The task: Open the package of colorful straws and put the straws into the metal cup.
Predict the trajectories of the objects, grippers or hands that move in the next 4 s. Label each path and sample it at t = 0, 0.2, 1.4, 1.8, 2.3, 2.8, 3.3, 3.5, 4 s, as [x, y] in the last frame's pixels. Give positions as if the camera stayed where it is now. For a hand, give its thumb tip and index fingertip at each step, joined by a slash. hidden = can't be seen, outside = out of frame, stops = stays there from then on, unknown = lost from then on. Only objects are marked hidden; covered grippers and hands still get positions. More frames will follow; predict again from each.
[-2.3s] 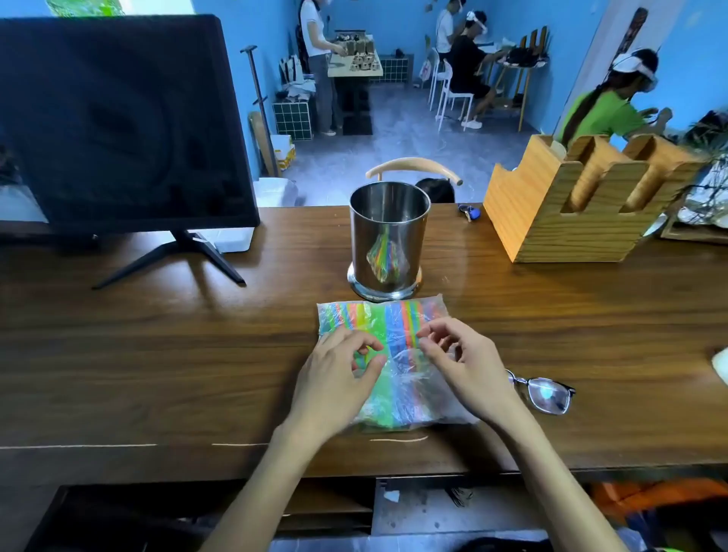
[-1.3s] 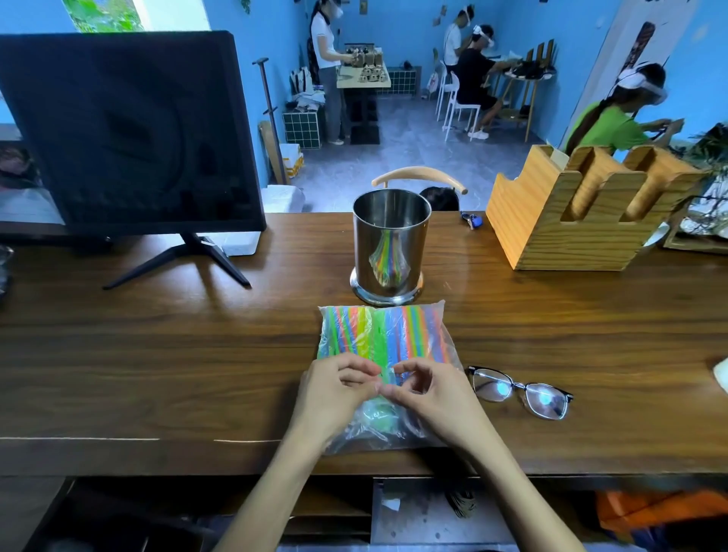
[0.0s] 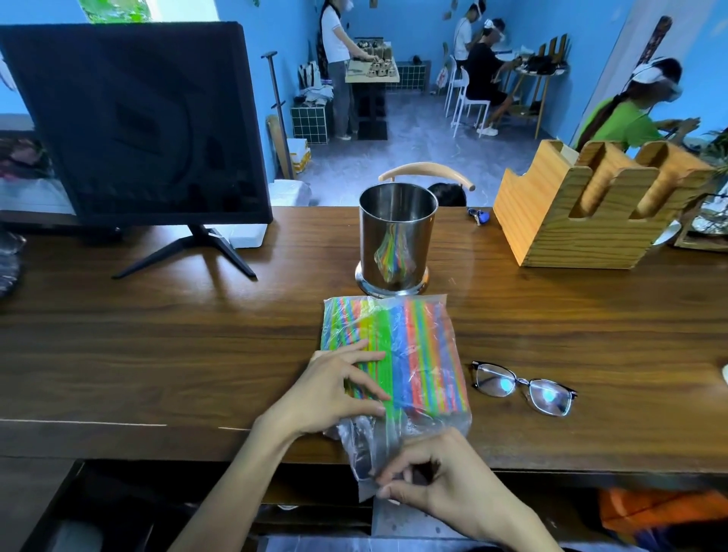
clear plastic bag: [394, 381] [392, 391] [391, 373] [386, 378] [387, 375] [384, 367] [381, 366] [382, 366] [381, 357]
left hand: [392, 409]/[394, 395] [389, 390]/[388, 382] [385, 436]/[350, 376] [384, 418]/[362, 371] [367, 416]/[368, 382] [337, 403]/[347, 362] [380, 378]/[383, 364] [357, 394]/[377, 361] [361, 428]/[363, 358]
right hand: [372, 487]/[376, 482] [367, 518]/[370, 514] [426, 403]/[438, 362] [394, 414]/[417, 360] [403, 418]/[390, 371] [404, 393]/[390, 364] [388, 407]/[388, 348] [387, 408]/[370, 362] [379, 438]/[387, 369]

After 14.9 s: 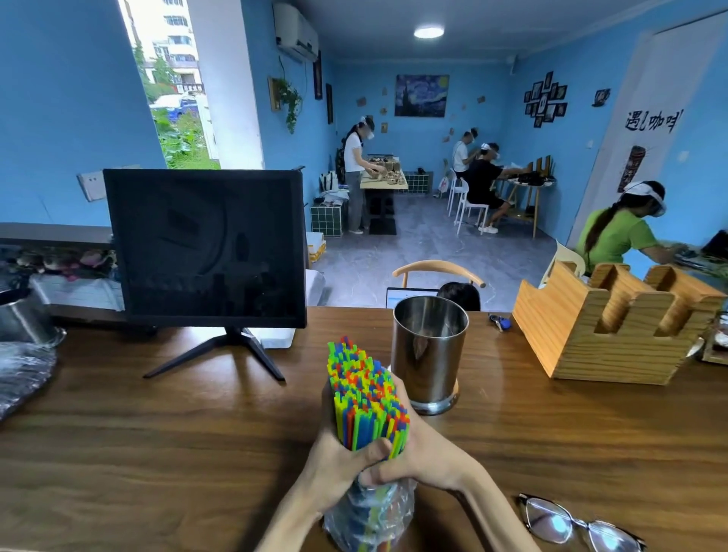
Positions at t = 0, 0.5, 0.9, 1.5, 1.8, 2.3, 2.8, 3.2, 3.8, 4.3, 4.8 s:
clear plastic bag: hidden hidden hidden [376, 493] [388, 485] [382, 484] [387, 488] [384, 492] [397, 498] [525, 407] [556, 345]
bundle of colorful straws: hidden hidden hidden [381, 406] [371, 408] [381, 399] [383, 407] [381, 407] [389, 406] [492, 312] [497, 281]

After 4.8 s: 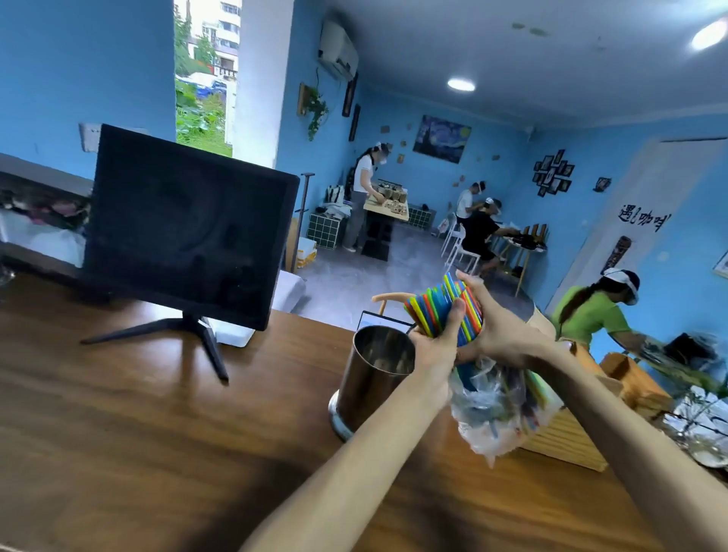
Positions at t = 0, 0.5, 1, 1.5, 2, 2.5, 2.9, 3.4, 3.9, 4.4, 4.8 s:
clear plastic bag: [498, 407] [491, 407] [495, 404] [484, 395] [476, 397] [474, 393] [477, 394] [474, 394] [485, 395] [486, 391] [484, 369]
bundle of colorful straws: [457, 330] [433, 344] [429, 345] [417, 347] [411, 348] [410, 349] [412, 347] [417, 342] [423, 347] [427, 345] [419, 346]
metal cup: [372, 382] [372, 382] [372, 382] [372, 382] [348, 387] [370, 399] [375, 397] [398, 408] stops
left hand: [468, 297]/[434, 318] [428, 310]/[444, 342] [420, 319]/[444, 352] [413, 354]/[406, 362] [384, 361]/[365, 341] [384, 311]/[378, 297] [370, 287]/[392, 298] [379, 278]/[405, 300] [391, 303]/[403, 320] [406, 301]/[412, 330] [392, 318]/[404, 323]
right hand: [444, 361]/[453, 270] [432, 370]/[413, 299] [420, 371]/[406, 301] [409, 372]/[396, 305] [405, 369]/[397, 306] [405, 370]/[394, 307] [403, 371]/[391, 311] [406, 364]/[399, 308] [411, 370]/[410, 319] [412, 372]/[415, 334] [415, 374]/[409, 333]

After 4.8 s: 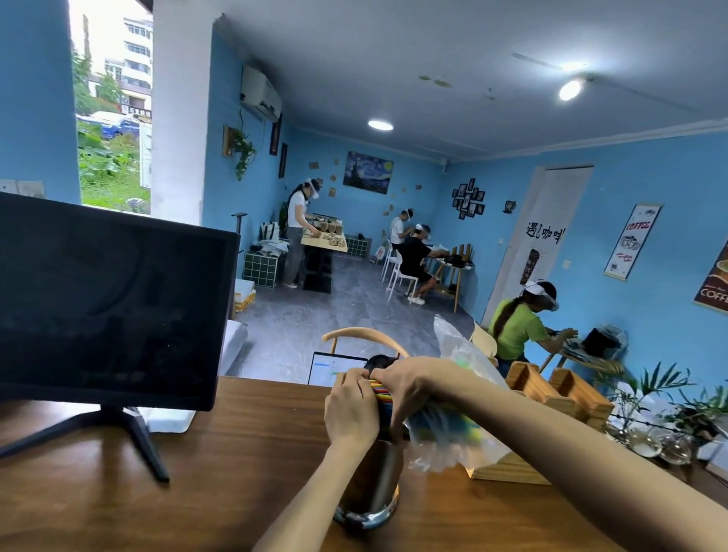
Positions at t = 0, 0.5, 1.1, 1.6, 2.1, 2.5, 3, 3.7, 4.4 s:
clear plastic bag: [457, 415] [453, 395] [469, 397] [464, 423] [495, 435] [525, 442] [566, 521] outside outside
bundle of colorful straws: [389, 401] [388, 408] [400, 410] [415, 423] [411, 420] [421, 419] [413, 419] [414, 416] [373, 424]
metal cup: [371, 476] [371, 476] [371, 476] [371, 476] [371, 476] [371, 476] [371, 476] [371, 476] [360, 488]
left hand: [357, 375]/[369, 377] [360, 376]/[373, 377] [370, 379]/[381, 362] [386, 390]/[385, 372] [380, 398]/[388, 390] [407, 387]/[394, 354] [397, 388]/[405, 363] [435, 424]/[428, 398] [351, 406]/[349, 399]
right hand: [390, 435]/[376, 387] [376, 431]/[370, 379] [383, 424]/[377, 372] [416, 386]/[417, 350] [497, 368]/[488, 372] [559, 400]/[546, 415] [603, 491]/[596, 494] [547, 488]/[567, 461] [411, 432]/[396, 425]

